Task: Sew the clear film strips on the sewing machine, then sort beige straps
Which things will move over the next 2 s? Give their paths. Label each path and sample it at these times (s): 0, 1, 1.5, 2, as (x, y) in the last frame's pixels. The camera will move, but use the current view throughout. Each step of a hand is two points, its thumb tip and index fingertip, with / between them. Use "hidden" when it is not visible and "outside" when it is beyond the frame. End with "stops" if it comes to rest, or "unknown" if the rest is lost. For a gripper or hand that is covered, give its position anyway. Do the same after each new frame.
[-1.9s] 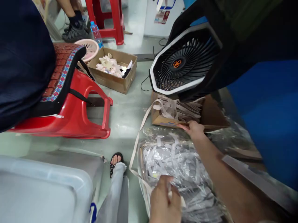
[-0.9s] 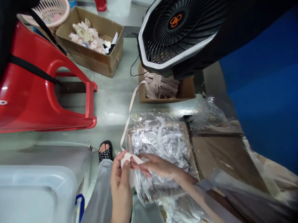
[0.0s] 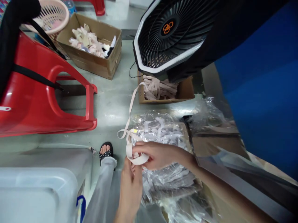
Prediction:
cardboard box of beige straps: (166, 90) (166, 90) (167, 90) (174, 92)
long beige strap: (127, 131) (151, 96) (150, 96) (157, 97)
left hand: (138, 158)/(139, 157) (158, 172)/(160, 166) unknown
right hand: (143, 167)/(136, 162) (153, 103)/(153, 98) (150, 103)/(153, 102) (154, 105)/(156, 103)

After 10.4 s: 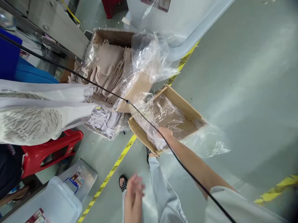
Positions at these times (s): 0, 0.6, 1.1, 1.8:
clear plastic bag with beige material: hidden (173, 124) (177, 120) (165, 120)
black power cable: (128, 101) (147, 103) (149, 114) (122, 104)

